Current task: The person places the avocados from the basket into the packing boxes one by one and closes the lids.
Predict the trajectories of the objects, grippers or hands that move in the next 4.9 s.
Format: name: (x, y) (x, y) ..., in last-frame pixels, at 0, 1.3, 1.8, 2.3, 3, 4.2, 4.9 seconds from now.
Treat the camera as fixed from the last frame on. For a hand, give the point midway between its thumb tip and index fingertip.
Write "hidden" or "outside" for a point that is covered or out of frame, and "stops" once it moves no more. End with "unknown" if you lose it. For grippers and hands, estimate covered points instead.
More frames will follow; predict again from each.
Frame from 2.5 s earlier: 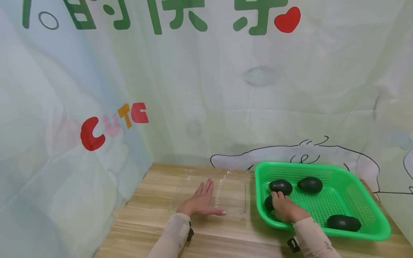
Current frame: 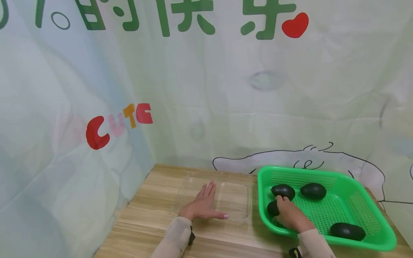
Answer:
dark green avocado: (274, 209) (278, 194) (275, 190) (271, 187) (264, 187) (245, 190) (234, 196)
right hand: (264, 206) (268, 194) (265, 189) (261, 185) (254, 185) (236, 188) (226, 195)

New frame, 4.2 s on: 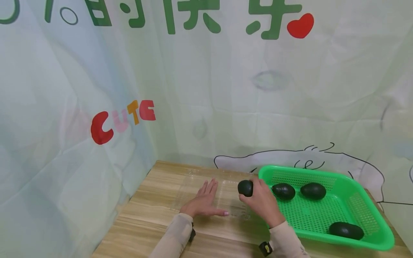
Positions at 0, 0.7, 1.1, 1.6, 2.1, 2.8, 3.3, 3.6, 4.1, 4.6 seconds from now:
dark green avocado: (246, 188) (235, 193) (229, 198) (227, 200) (223, 200) (223, 204) (224, 205) (229, 207) stops
right hand: (237, 186) (227, 192) (220, 198) (218, 198) (213, 197) (209, 195) (214, 192) (223, 189) (244, 186) (263, 183)

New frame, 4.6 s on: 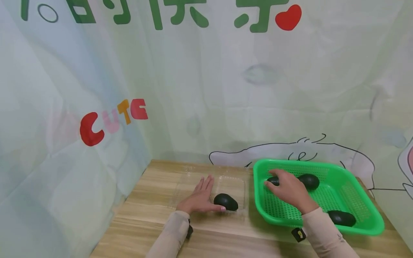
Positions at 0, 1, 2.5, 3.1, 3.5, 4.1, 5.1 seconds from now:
dark green avocado: (276, 182) (276, 182) (274, 182) (273, 182) (275, 179) (276, 174) (266, 178)
right hand: (258, 177) (262, 178) (264, 181) (265, 182) (267, 180) (266, 178) (254, 177)

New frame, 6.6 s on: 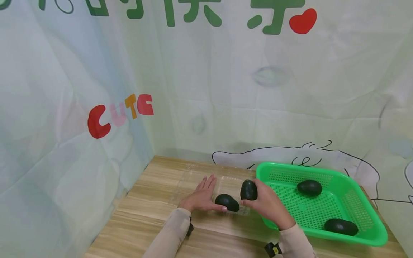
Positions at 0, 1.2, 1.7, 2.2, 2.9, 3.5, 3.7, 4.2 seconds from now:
dark green avocado: (249, 191) (243, 192) (242, 194) (236, 197) (224, 195) (222, 192) stops
right hand: (237, 190) (232, 192) (230, 194) (226, 197) (226, 192) (252, 179) (269, 180) (290, 185)

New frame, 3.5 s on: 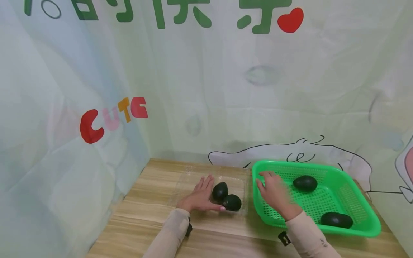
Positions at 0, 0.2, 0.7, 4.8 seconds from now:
right hand: (249, 177) (265, 178) (286, 182) (292, 178)

